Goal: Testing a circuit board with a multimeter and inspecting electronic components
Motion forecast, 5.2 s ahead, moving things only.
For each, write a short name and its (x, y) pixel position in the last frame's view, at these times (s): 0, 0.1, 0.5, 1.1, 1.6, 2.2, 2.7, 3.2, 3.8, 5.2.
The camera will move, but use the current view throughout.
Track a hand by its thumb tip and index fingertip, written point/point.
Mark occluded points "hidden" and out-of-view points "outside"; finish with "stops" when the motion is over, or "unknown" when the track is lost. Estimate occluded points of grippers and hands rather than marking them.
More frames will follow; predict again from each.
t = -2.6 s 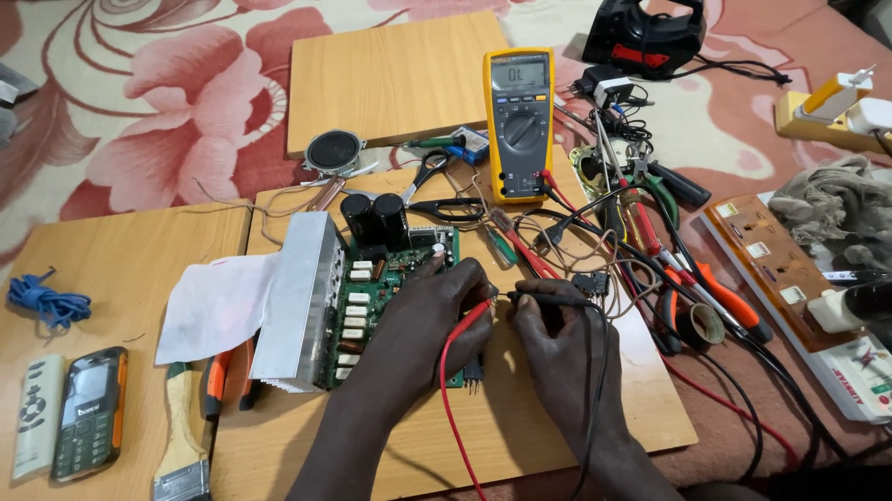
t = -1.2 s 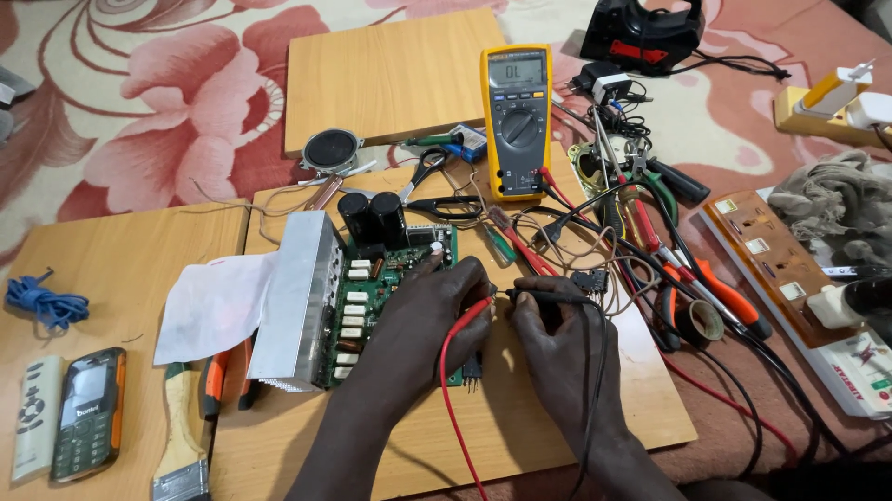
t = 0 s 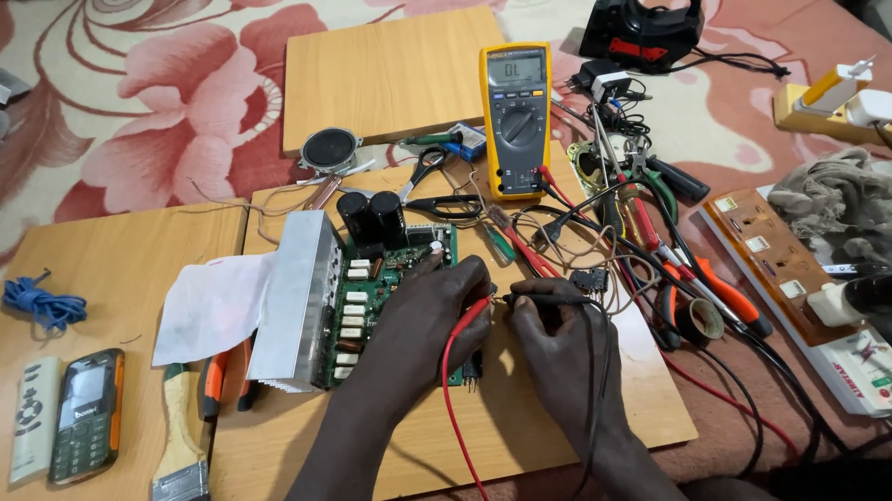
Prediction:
red multimeter probe: (475, 309) (475, 309) (476, 310) (475, 310) (480, 306) (479, 307) (480, 308) (479, 306) (476, 309) (477, 286)
left hand: (490, 312)/(476, 305) (491, 313)/(477, 305) (490, 315)/(478, 305) (492, 312)/(478, 307) (495, 309)/(481, 304) (497, 307)/(485, 302) (496, 310)/(484, 303) (495, 308)/(481, 305) (487, 316)/(479, 305) (497, 277)/(498, 258)
right hand: (523, 301)/(515, 294) (523, 302)/(514, 295) (525, 302)/(516, 291) (523, 304)/(514, 297) (522, 304)/(515, 294) (521, 304)/(515, 295) (522, 305)/(514, 297) (523, 303)/(514, 296) (521, 302)/(515, 293) (545, 291)/(517, 245)

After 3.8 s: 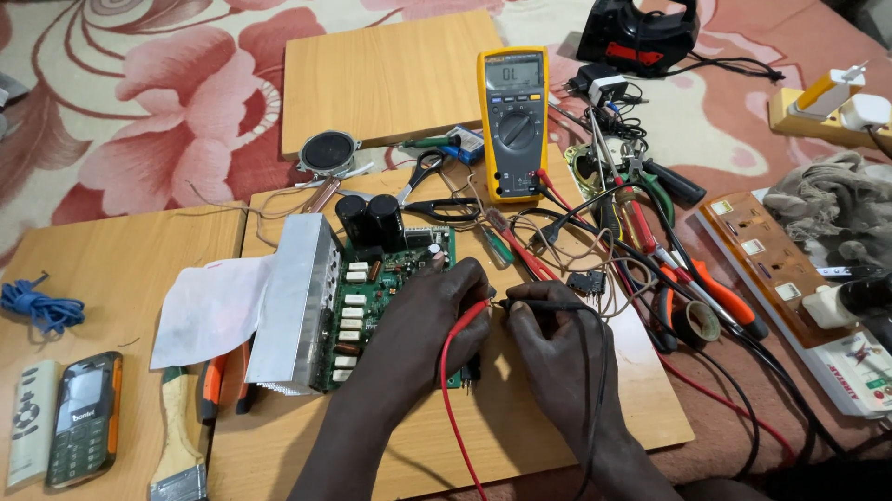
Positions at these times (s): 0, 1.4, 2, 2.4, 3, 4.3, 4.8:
red multimeter probe: (474, 312) (475, 289) (550, 259) (557, 273) (565, 269) stops
black multimeter probe: (537, 303) (531, 296) (565, 278) (572, 276) (581, 274) stops
black power transistor: (471, 370) (471, 370) (471, 370) (471, 370) (473, 368) (464, 267) (445, 250)
left hand: (485, 319)/(477, 308) (495, 280)/(496, 261) (480, 270)/(488, 209) (409, 244)/(405, 208) (403, 240)/(402, 220) (463, 280)/(459, 298) (439, 266)/(446, 290)
right hand: (519, 305)/(512, 296) (542, 294)/(515, 248) (541, 293)/(550, 221) (536, 275)/(563, 235) (476, 387)/(479, 358) (471, 239)/(447, 253) (458, 261)/(443, 235)

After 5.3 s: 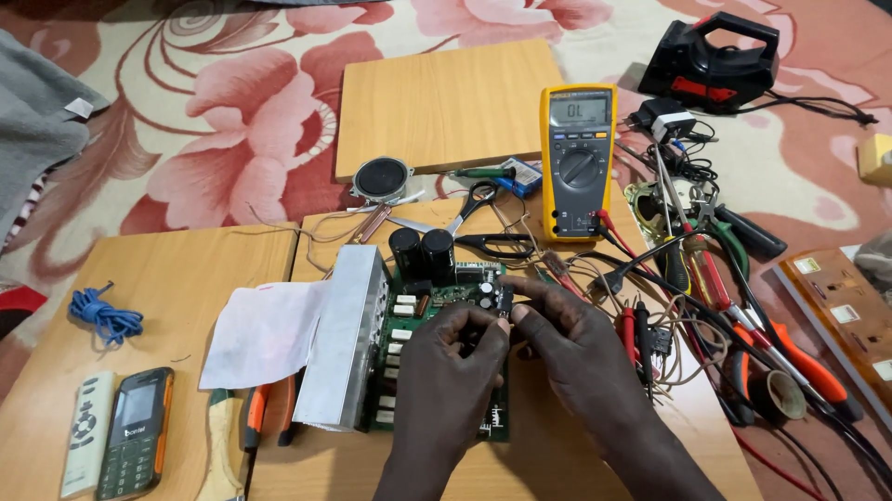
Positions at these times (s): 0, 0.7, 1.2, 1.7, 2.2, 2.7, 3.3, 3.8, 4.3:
left hand: (501, 321)/(506, 342) (501, 319)/(509, 342) (506, 317)/(515, 340) (514, 320)/(521, 338) (510, 314)/(513, 325) (501, 310)/(513, 326) (502, 318)/(507, 329) (488, 317)/(506, 327) (336, 290)/(347, 281)
right hand: (515, 310)/(495, 282) (523, 303)/(507, 278) (529, 297)/(520, 287) (530, 298)/(521, 288) (531, 298)/(520, 283) (531, 299)/(518, 285) (521, 307)/(508, 294) (521, 302)/(510, 295) (529, 300)/(520, 284)

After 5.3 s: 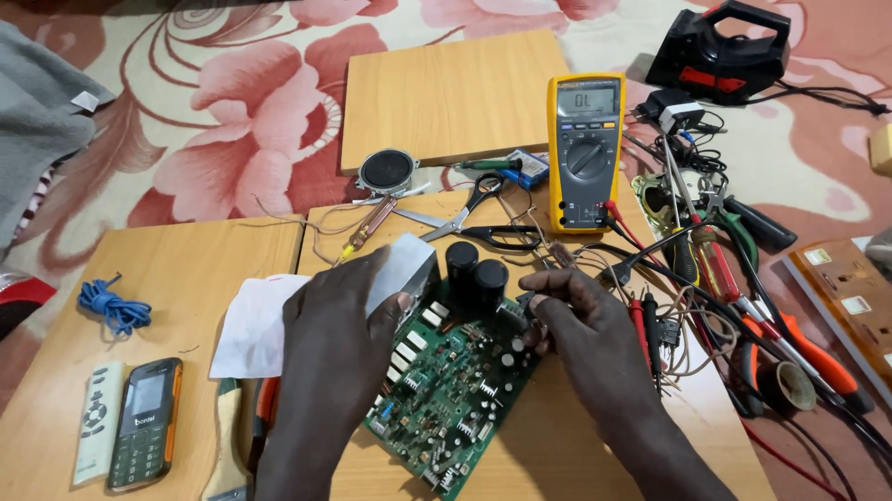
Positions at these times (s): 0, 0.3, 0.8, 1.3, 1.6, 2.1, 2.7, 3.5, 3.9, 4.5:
black power transistor: (528, 303) (532, 284) (510, 293) (482, 308) (482, 306) (478, 309) (460, 325) (470, 307) stops
left hand: (398, 297)/(383, 249) (418, 283)/(407, 238) (412, 261)/(412, 260) (483, 323)/(483, 291) (476, 318)/(483, 286) (333, 274)/(335, 255) (366, 284)/(372, 274) (453, 306)/(466, 294) (452, 296)/(464, 293) (454, 305)/(466, 287)
right hand: (538, 300)/(521, 290) (535, 284)/(543, 283) (502, 312)/(514, 286) (484, 326)/(498, 317) (487, 326)/(491, 308) (490, 324)/(490, 307) (479, 342)/(473, 326) (492, 327)/(490, 318) (479, 326)/(486, 302) (471, 336)/(484, 306)

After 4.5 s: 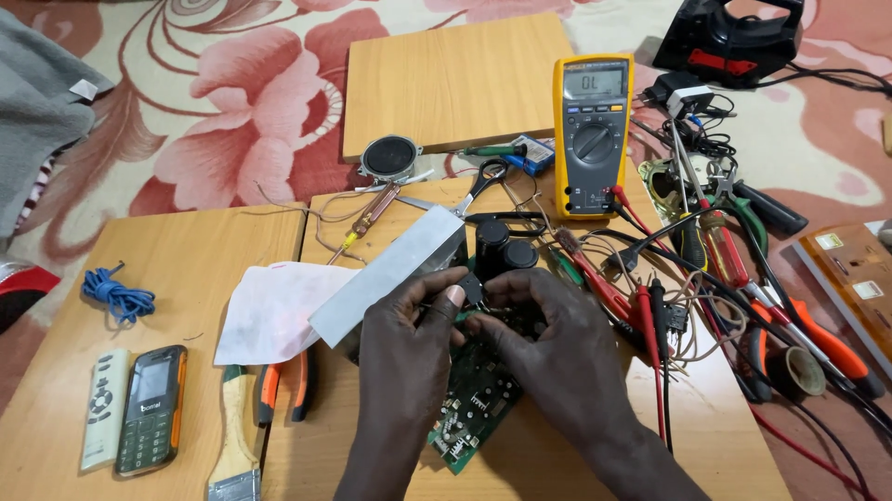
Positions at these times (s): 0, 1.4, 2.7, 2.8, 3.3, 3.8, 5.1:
black power transistor: (471, 289) (479, 291) (472, 325) (470, 322) hidden hidden (464, 320)
black power transistor: (676, 317) (676, 317) (553, 304) (512, 306) (498, 294) (511, 291) (477, 327)
left hand: (459, 290)/(471, 272) (475, 288)/(486, 266) (469, 295)/(474, 303) (463, 302)/(481, 303) (486, 308)/(488, 328) (492, 303)/(497, 315) (465, 330)/(465, 278)
right hand: (475, 321)/(488, 291) (478, 318)/(495, 298) (547, 315)/(546, 309) (520, 317)/(515, 299) (510, 300)/(497, 277) (529, 279)/(513, 286) (459, 360)/(456, 306)

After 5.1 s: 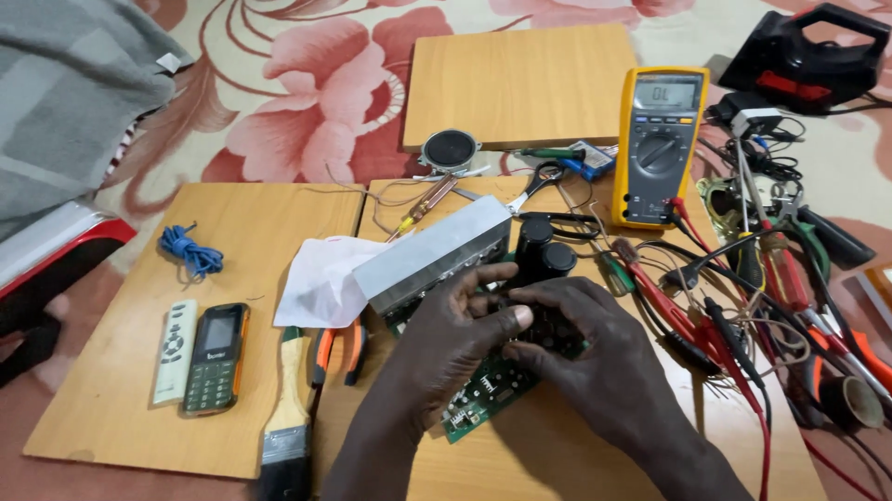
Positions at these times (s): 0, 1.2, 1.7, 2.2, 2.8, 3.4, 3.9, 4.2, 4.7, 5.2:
black power transistor: (521, 309) (532, 272) (530, 278) (528, 279) (531, 279) (567, 269) (549, 282) (543, 280) stops
black power transistor: (538, 315) (548, 278) (545, 284) (544, 286) (548, 286) (587, 276) (570, 290) (562, 288) (563, 282) (561, 277)
green and orange keypad phone: (216, 358) (216, 358) (223, 330) (213, 331) (223, 327) (306, 337) (461, 359) (477, 326) (484, 310) (486, 330)
left hand: (525, 317)/(523, 270) (450, 269)/(443, 260) (241, 322)/(188, 322) (218, 336)/(192, 341) (236, 327)/(204, 330) (346, 279)/(325, 266) (432, 289)/(482, 302) (448, 305)/(492, 283) (462, 302)/(501, 275) (461, 301)/(492, 298)
right hand: (512, 346)/(513, 295) (520, 305)/(536, 253) (521, 309)/(537, 258) (522, 299)/(533, 246) (523, 300)/(533, 249) (556, 295)/(571, 248) (538, 310)/(548, 261) (540, 313)/(542, 259) (539, 305)/(544, 257) (539, 299)/(545, 258)

